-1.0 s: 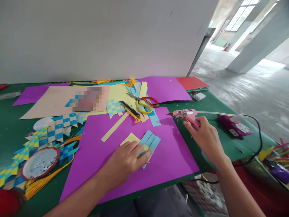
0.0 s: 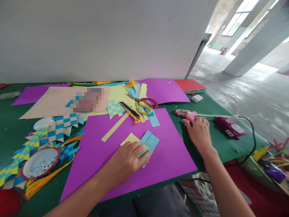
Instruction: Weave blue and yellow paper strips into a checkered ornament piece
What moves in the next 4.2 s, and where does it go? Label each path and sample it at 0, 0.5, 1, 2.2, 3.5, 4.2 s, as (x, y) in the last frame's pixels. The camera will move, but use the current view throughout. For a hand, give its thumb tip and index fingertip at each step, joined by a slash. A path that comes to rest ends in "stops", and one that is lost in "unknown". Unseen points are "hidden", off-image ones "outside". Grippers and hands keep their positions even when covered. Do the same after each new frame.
left hand: (140, 157)/(150, 153) (144, 157)/(148, 148) (143, 160)/(147, 150) (144, 178)/(146, 149) (145, 151)/(139, 141) (142, 142)/(140, 146)
right hand: (184, 120)/(192, 118) (170, 144)/(165, 140) (152, 164)/(148, 155) (153, 163)/(151, 147) (174, 151)/(173, 137) (178, 137)/(173, 132)

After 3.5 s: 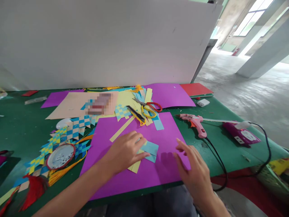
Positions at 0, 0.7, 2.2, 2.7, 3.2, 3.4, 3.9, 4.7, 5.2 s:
pink hot glue gun: (195, 121) (195, 121) (170, 130) (161, 133) (159, 133) (160, 134) (158, 133) (161, 134) (172, 127)
blue and yellow woven paper piece: (144, 152) (144, 151) (138, 152) stops
left hand: (148, 152)/(144, 143) (146, 144)/(144, 147) (136, 137)/(134, 144) stops
right hand: (177, 154)/(176, 140) (181, 141)/(177, 136) (177, 143)/(183, 138) (169, 144)/(173, 141) (169, 143)/(173, 141) (170, 143)/(173, 143) (169, 142)/(172, 142) (170, 145)/(176, 142) (176, 139)/(185, 136)

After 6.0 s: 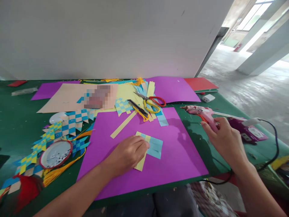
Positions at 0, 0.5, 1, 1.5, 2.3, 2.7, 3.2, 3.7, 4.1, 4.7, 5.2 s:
pink hot glue gun: (203, 113) (202, 115) (199, 117) stops
blue and yellow woven paper piece: (146, 148) (147, 148) (149, 147) (148, 147) (133, 139) (122, 129) (134, 138) (136, 141) (135, 145) (134, 147) (135, 149)
left hand: (145, 149)/(149, 149) (146, 150)/(150, 149) (147, 149)/(150, 131) (148, 152)/(150, 131) (137, 133)/(135, 118) (122, 121)/(117, 107) (134, 133)/(131, 116) (141, 137)/(139, 130) (140, 136)/(136, 140) (139, 137)/(138, 140) (137, 135)/(136, 139)
right hand: (203, 123)/(211, 123) (199, 122)/(207, 123) (195, 125)/(206, 125) (167, 138)/(152, 133) (172, 138)/(168, 143) (187, 140)/(181, 143) (152, 142)/(152, 119) (145, 141)/(146, 142) (142, 138)/(149, 146) stops

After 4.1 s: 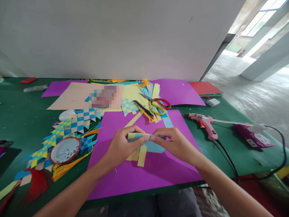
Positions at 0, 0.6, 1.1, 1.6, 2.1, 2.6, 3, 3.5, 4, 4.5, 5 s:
blue and yellow woven paper piece: (144, 145) (142, 146) (144, 148) (144, 158) (145, 161) (145, 161) (146, 155) (150, 143) (150, 142) (149, 139) (149, 138)
left hand: (149, 136)/(144, 140) (148, 137)/(146, 139) (146, 135)/(145, 138) (149, 147)/(146, 147) (148, 146)/(146, 147) (148, 145)/(147, 146) (147, 138)/(148, 137) (143, 131)/(144, 133) (141, 127)/(140, 135) (141, 128)/(140, 132) (148, 137)/(145, 131)
right hand: (150, 138)/(157, 146) (151, 138)/(158, 147) (151, 139)/(158, 147) (149, 147)/(157, 152) (150, 147)/(158, 153) (151, 145)/(158, 151) (155, 139)/(165, 146) (159, 133)/(169, 140) (159, 132)/(168, 140) (157, 137)/(164, 140) (156, 135)/(166, 138)

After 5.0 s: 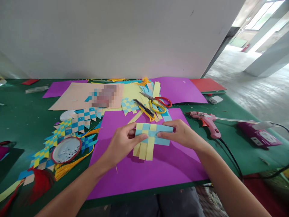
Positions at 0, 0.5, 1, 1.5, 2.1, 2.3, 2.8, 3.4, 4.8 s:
pink hot glue gun: (207, 119) (207, 119) (207, 119) (207, 119) (207, 119) (207, 119) (207, 119) (206, 118) (169, 129)
blue and yellow woven paper piece: (149, 137) (149, 147) (146, 146) (148, 147) (147, 143) (148, 142) (150, 143) (150, 145) (148, 145)
left hand: (148, 136)/(145, 130) (153, 143)/(150, 137) (148, 133)/(140, 144) (149, 135)/(146, 136) (140, 146)/(138, 137) (143, 153)/(144, 142) (154, 149)/(146, 142) (153, 142)/(146, 140) (146, 138)/(140, 142)
right hand: (156, 135)/(167, 137) (155, 134)/(156, 139) (151, 135)/(152, 140) (151, 135)/(152, 137) (162, 151)/(161, 139) (163, 149)/(160, 143) (162, 146)/(160, 143) (202, 123)/(208, 116) (176, 138)/(178, 134)

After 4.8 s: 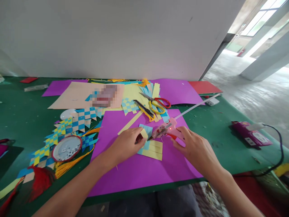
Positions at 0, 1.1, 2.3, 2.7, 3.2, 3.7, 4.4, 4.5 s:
pink hot glue gun: (168, 128) (169, 127) (200, 122) (200, 122) (199, 122) (194, 125) (172, 135) (172, 135)
left hand: (146, 138)/(141, 141) (146, 137)/(142, 140) (149, 139)/(145, 139) (142, 151)/(143, 143) (157, 147)/(153, 144) (153, 145)/(151, 146) (145, 152)/(146, 152) (144, 152)/(146, 152)
right hand: (175, 138)/(177, 134) (176, 137)/(177, 131) (200, 132)/(208, 129) (201, 132)/(208, 131) (199, 133)/(207, 130) (194, 136)/(201, 132) (182, 146)/(180, 137) (182, 145)/(180, 138)

